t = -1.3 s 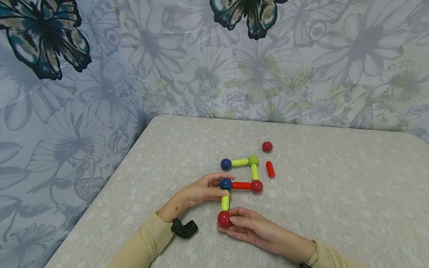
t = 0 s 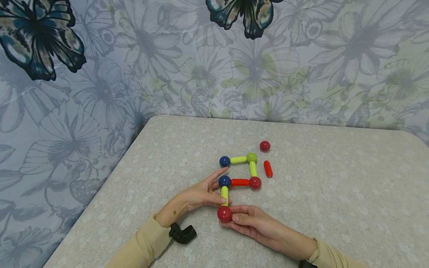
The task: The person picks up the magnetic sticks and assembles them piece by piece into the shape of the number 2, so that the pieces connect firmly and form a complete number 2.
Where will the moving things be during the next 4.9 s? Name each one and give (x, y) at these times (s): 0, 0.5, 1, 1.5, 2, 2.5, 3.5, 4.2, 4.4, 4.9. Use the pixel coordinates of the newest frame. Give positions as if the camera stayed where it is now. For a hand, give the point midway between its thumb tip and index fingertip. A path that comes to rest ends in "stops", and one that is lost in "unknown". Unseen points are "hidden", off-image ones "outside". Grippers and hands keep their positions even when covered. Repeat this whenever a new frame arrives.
red magnetic stick: (268, 169) (268, 169) (268, 169) (268, 169) (268, 168) (270, 169) (246, 204) (241, 215) stops
right hand: (224, 213) (234, 214) (267, 163) (264, 158) (259, 163) (260, 164) (239, 196) (233, 210) (232, 214) (231, 215)

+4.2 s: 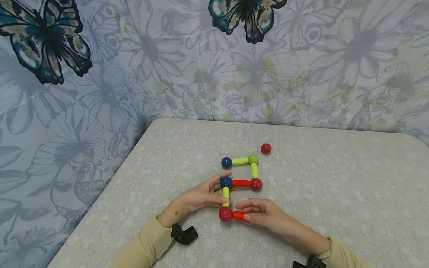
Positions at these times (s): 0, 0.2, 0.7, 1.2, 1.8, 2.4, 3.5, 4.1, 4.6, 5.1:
red magnetic ball: (266, 149) (266, 149) (266, 149) (266, 149) (266, 149) (266, 149) (267, 148) (272, 197) (263, 214) (263, 214)
left hand: (223, 185) (223, 184) (222, 182) (218, 206) (224, 214) (223, 213) (223, 214) (224, 214) (224, 213) (226, 211)
right hand: (234, 211) (234, 216) (233, 216) (233, 214) (236, 211) (266, 167) (261, 145) (265, 192) (254, 212) (255, 211)

